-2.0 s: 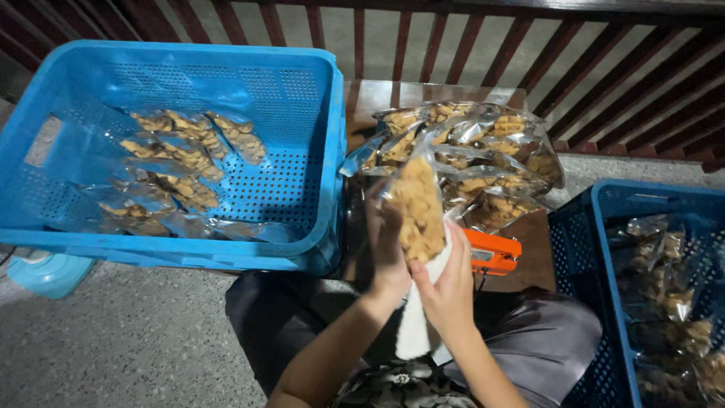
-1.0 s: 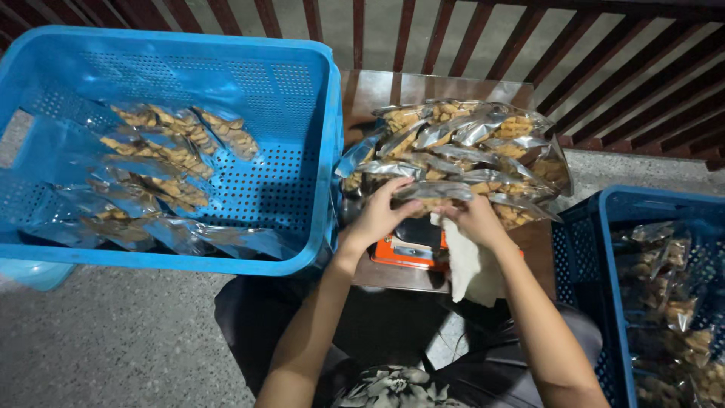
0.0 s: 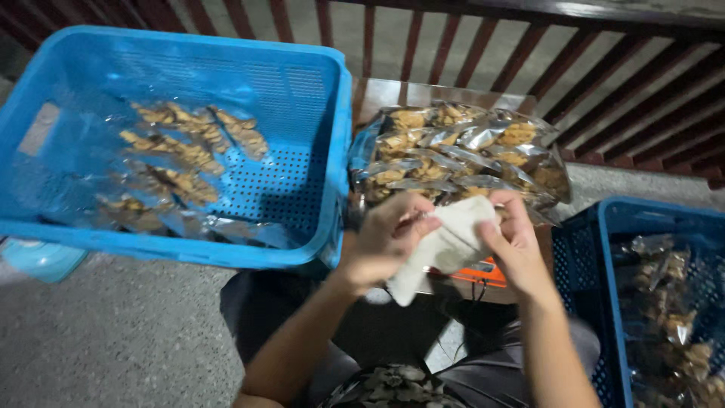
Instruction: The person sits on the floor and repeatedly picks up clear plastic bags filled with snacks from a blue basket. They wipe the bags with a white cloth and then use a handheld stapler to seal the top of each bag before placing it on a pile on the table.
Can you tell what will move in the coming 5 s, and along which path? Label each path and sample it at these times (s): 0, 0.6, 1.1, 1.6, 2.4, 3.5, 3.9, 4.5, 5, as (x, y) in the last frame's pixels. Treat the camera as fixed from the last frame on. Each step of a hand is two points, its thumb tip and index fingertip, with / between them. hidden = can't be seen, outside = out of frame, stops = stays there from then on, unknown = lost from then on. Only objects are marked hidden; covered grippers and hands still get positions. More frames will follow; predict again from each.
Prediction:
white cloth: (444, 240) (337, 123) (300, 126) (446, 166) (495, 305) (471, 315) (470, 312) (486, 274) (446, 306)
clear bag of snacks: (241, 134) (235, 125) (244, 119) (350, 169) (418, 334) (419, 350) (418, 347) (419, 300) (393, 319)
left hand: (440, 225)/(432, 216) (230, 62)/(215, 73) (242, 71)/(244, 85) (432, 194)/(421, 185) (439, 253)/(434, 254) (436, 260)/(439, 266) (436, 250)/(437, 252) (423, 250)/(430, 237) (435, 245)/(434, 244)
right hand: (479, 229)/(481, 211) (314, 81)/(314, 70) (271, 77)/(273, 75) (426, 200)/(438, 156) (499, 291)/(501, 280) (472, 291)/(467, 273) (467, 281)/(459, 264) (478, 263)/(472, 227) (450, 270)/(451, 253)

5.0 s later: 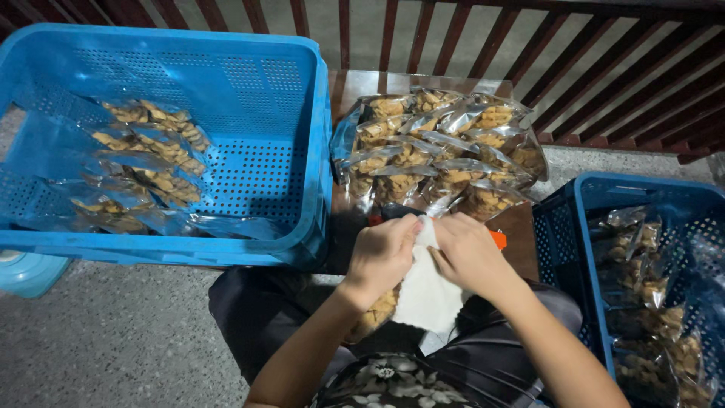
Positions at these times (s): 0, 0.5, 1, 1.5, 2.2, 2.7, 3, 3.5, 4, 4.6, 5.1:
white cloth: (428, 286) (432, 270) (472, 251) (450, 252) (444, 206) (422, 201) (419, 240) (444, 279) (449, 255) (408, 320) (467, 288)
clear bag of snacks: (379, 304) (394, 302) (424, 241) (430, 192) (417, 203) (408, 192) (378, 185) (424, 204) (426, 208) (411, 232) (494, 235)
left hand: (414, 227)/(414, 226) (419, 222)/(421, 223) (393, 160)/(409, 167) (432, 199)/(415, 163) (409, 259)/(401, 207) (418, 254)/(404, 197) (371, 206)/(391, 207) (381, 190)/(414, 189) (397, 222)/(421, 192) (406, 226)/(402, 193) (480, 247)/(497, 215)
right hand: (430, 251)/(430, 234) (430, 249)/(431, 228) (459, 245)/(441, 231) (437, 268)/(451, 222) (442, 170)/(452, 144) (430, 219)/(448, 167) (404, 257)/(438, 207) (474, 265)/(485, 248) (426, 272)/(430, 236) (433, 295)/(451, 257) (470, 257)/(485, 213)

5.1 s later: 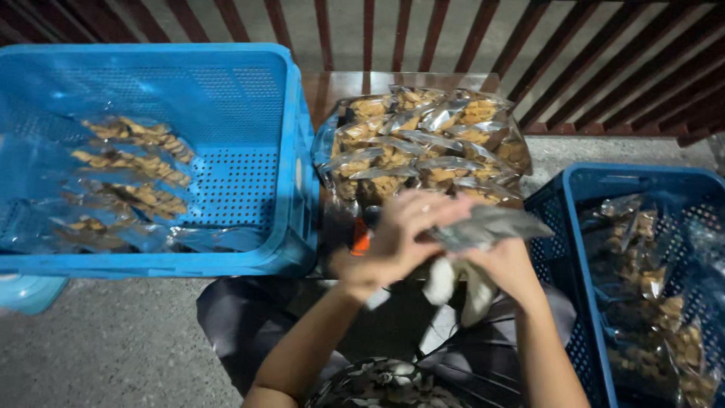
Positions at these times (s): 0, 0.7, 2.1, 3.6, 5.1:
white cloth: (459, 283) (415, 243) (435, 236) (435, 236) (432, 246)
clear bag of snacks: (476, 229) (348, 187) (346, 155) stops
clear bag of snacks: (489, 193) (489, 193) (489, 193) (481, 176) (461, 147)
left hand: (455, 243)/(467, 209) (353, 191)/(322, 172) (410, 180)/(394, 156) (452, 185)/(454, 182) (429, 211)/(439, 192)
right hand: (448, 253)/(463, 208) (353, 198)/(342, 169) (483, 206)/(514, 193) (468, 195)/(496, 158) (456, 216)/(454, 205)

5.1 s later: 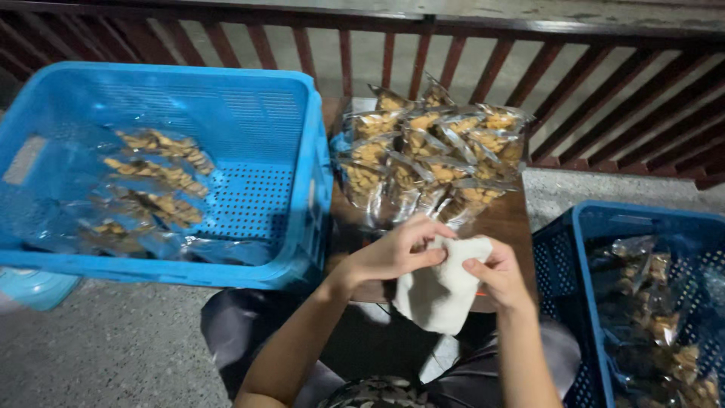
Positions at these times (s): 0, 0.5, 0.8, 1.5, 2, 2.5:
white cloth: (442, 283) (443, 240) (387, 213) (358, 178) (396, 223) (489, 291)
clear bag of snacks: (227, 249) (227, 249) (241, 248) (274, 245) (231, 216) (329, 311)
left hand: (441, 254)/(452, 236) (350, 202)/(340, 193) (289, 220)/(290, 197) (249, 248)/(266, 237) (220, 189)/(226, 189) (322, 242)/(319, 214)
right hand: (468, 258)/(466, 246) (471, 236)/(459, 223) (372, 181)/(357, 171) (366, 142)/(346, 131) (387, 192)/(371, 173) (428, 277)/(422, 249)

